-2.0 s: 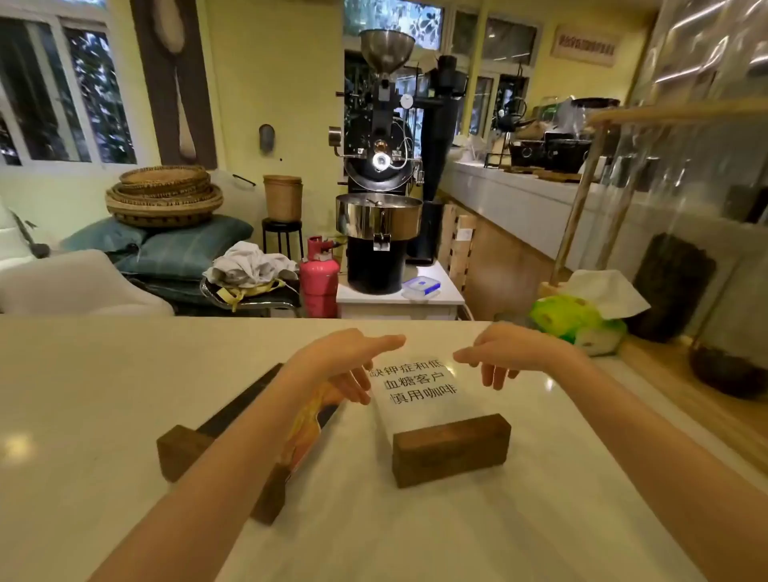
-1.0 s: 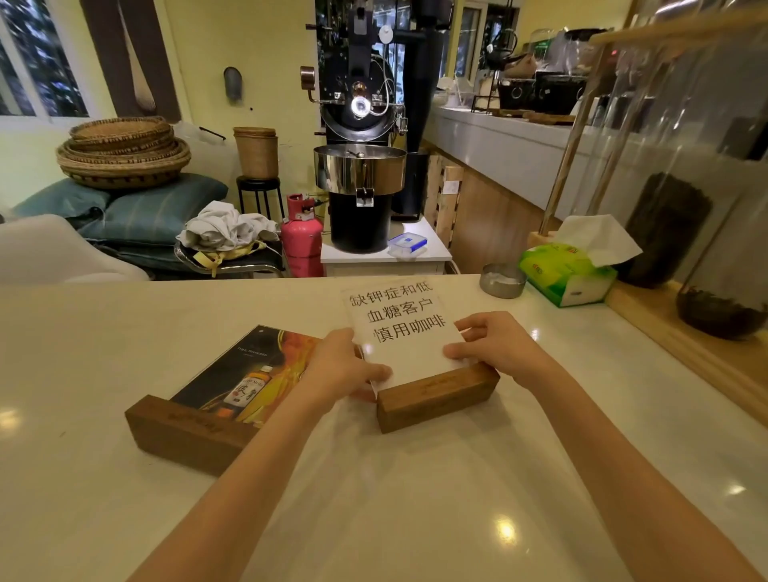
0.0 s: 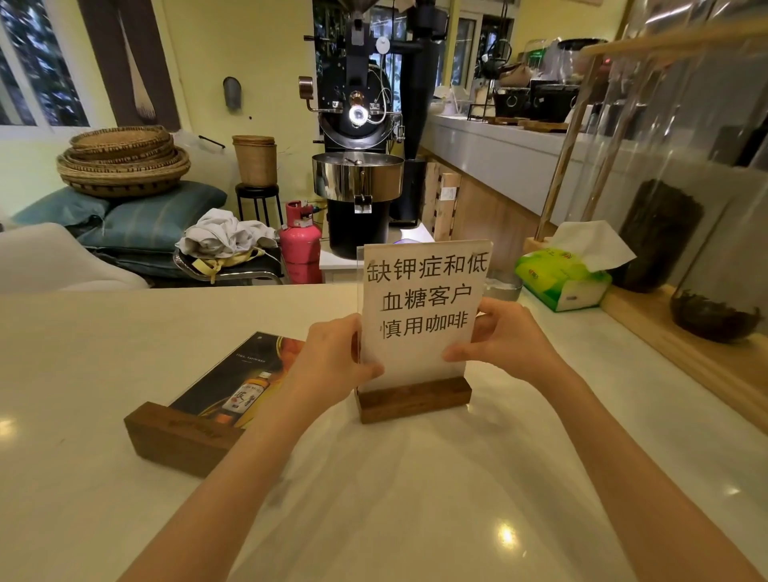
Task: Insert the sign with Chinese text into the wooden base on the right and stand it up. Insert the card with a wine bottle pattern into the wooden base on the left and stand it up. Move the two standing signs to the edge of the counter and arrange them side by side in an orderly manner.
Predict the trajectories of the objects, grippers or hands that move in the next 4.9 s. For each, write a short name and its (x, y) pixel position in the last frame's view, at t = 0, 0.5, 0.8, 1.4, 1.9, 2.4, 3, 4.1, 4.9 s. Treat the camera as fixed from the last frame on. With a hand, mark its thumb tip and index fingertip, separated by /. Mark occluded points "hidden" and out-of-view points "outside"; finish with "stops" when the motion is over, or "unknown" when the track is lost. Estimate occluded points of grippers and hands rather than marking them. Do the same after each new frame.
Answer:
white Chinese text sign with wooden base: (419, 331) (422, 335) (419, 333) (419, 333) (419, 333) (419, 333) (419, 333) (539, 332) (733, 352)
wine bottle picture card with wooden base: (234, 404) (234, 404) (234, 404) (232, 411) (242, 358) (260, 357) (272, 355) (390, 321) (569, 296)
left hand: (385, 361)/(379, 325) (384, 371)/(375, 338) (280, 361)/(284, 346) (203, 395)/(206, 392) (211, 366)/(211, 319) (243, 377)/(233, 349) (257, 390)/(236, 343) (386, 364)/(350, 280) (555, 333)/(532, 265)
right hand: (445, 356)/(444, 309) (456, 381)/(463, 343) (389, 415)/(390, 415) (265, 418)/(270, 418) (278, 381)/(294, 357) (300, 399)/(313, 373) (431, 373)/(441, 371) (565, 369)/(556, 333) (767, 396)/(761, 364)

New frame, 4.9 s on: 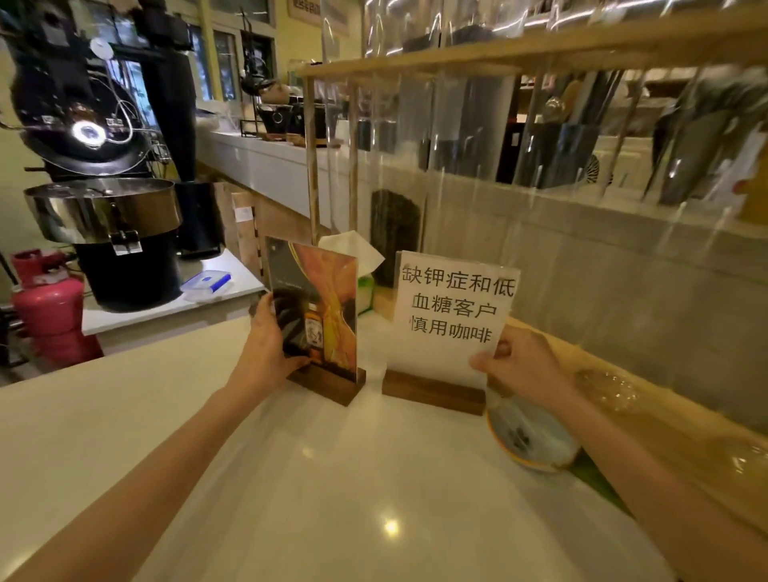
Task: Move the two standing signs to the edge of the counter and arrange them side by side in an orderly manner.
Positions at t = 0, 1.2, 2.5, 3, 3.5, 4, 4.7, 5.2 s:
white Chinese text sign with wooden base: (448, 331) (470, 324) (469, 328) (469, 328) (472, 326) stops
wine bottle picture card with wooden base: (316, 319) (390, 291) (398, 284) stops
left hand: (318, 357)/(281, 293) (386, 325)/(364, 263) (390, 324)/(386, 326) (396, 326)/(396, 336) (423, 347)/(422, 349) (445, 367)/(440, 372) (449, 360)/(440, 373) (455, 358)/(444, 372)
right hand: (472, 361)/(466, 335) (493, 353)/(496, 327) (412, 245)/(420, 255) (417, 243)/(420, 248) (443, 249)/(455, 238) (464, 257)/(462, 253) (467, 253)/(466, 251) (453, 249)/(462, 233)

